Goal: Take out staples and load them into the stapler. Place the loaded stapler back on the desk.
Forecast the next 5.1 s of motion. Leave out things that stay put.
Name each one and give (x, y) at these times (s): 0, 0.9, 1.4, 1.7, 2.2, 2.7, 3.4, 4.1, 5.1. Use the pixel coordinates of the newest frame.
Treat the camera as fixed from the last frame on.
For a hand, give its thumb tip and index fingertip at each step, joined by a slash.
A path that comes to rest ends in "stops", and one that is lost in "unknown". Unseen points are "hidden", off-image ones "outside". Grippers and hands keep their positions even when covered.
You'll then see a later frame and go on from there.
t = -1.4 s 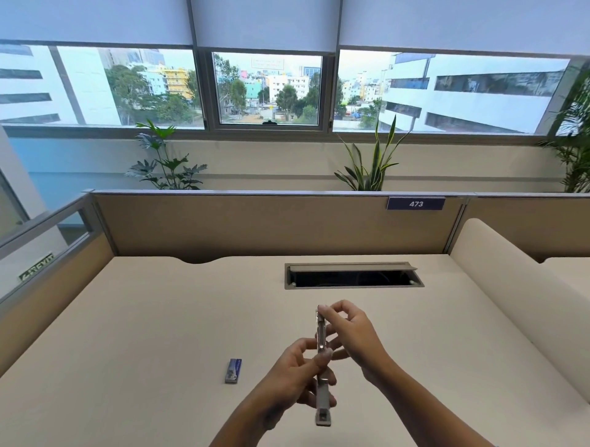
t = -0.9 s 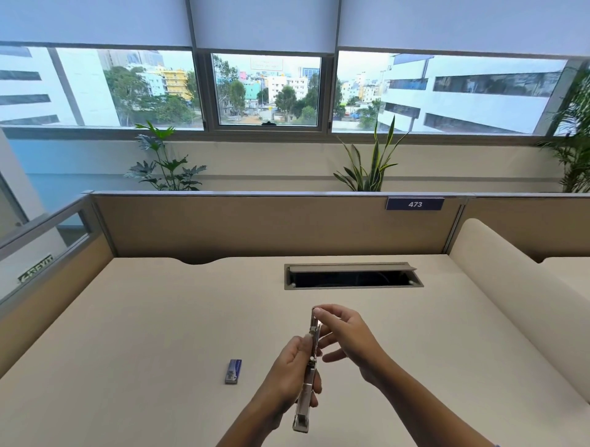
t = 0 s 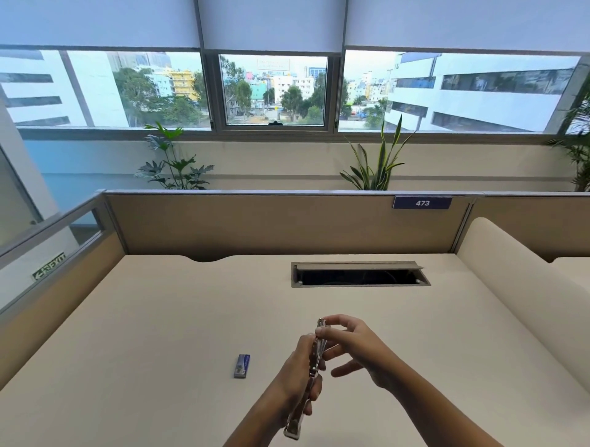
small metal stapler: (310, 378) (305, 388) (297, 411) (299, 419) (298, 396) (289, 358) (324, 334) (333, 332) (329, 346)
left hand: (308, 329)/(325, 365) (307, 341)/(320, 373) (303, 372)/(310, 403) (303, 378)/(310, 411) (303, 360)/(312, 376) (278, 333)/(289, 344) (303, 318)/(307, 319) (345, 335)/(338, 327) (337, 350)/(336, 324)
right hand: (314, 330)/(317, 322) (318, 338)/(309, 344) (308, 378)/(302, 392) (312, 382)/(302, 397) (311, 351)/(307, 353) (311, 387)/(310, 361) (360, 348)/(352, 341) (336, 325)/(328, 321) (329, 342)/(325, 356)

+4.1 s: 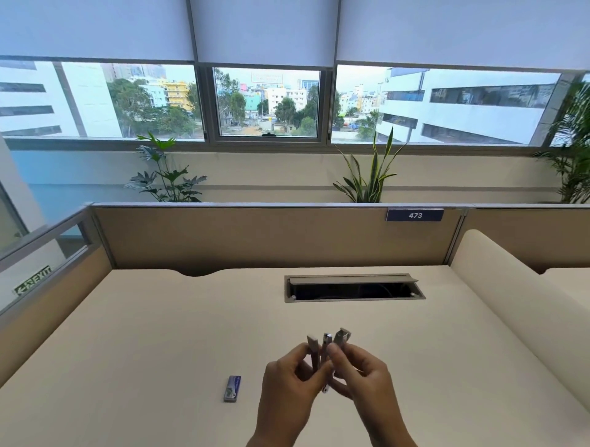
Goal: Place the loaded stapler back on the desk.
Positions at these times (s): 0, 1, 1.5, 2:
small metal stapler: (327, 357) (323, 369) (317, 373) (324, 363)
left hand: (340, 360)/(332, 351) (332, 374)/(330, 346) (327, 371)/(324, 352) (334, 383)/(333, 368)
right hand: (330, 349)/(321, 344) (323, 365)/(319, 380) (315, 358)/(310, 370) (318, 359)/(325, 361)

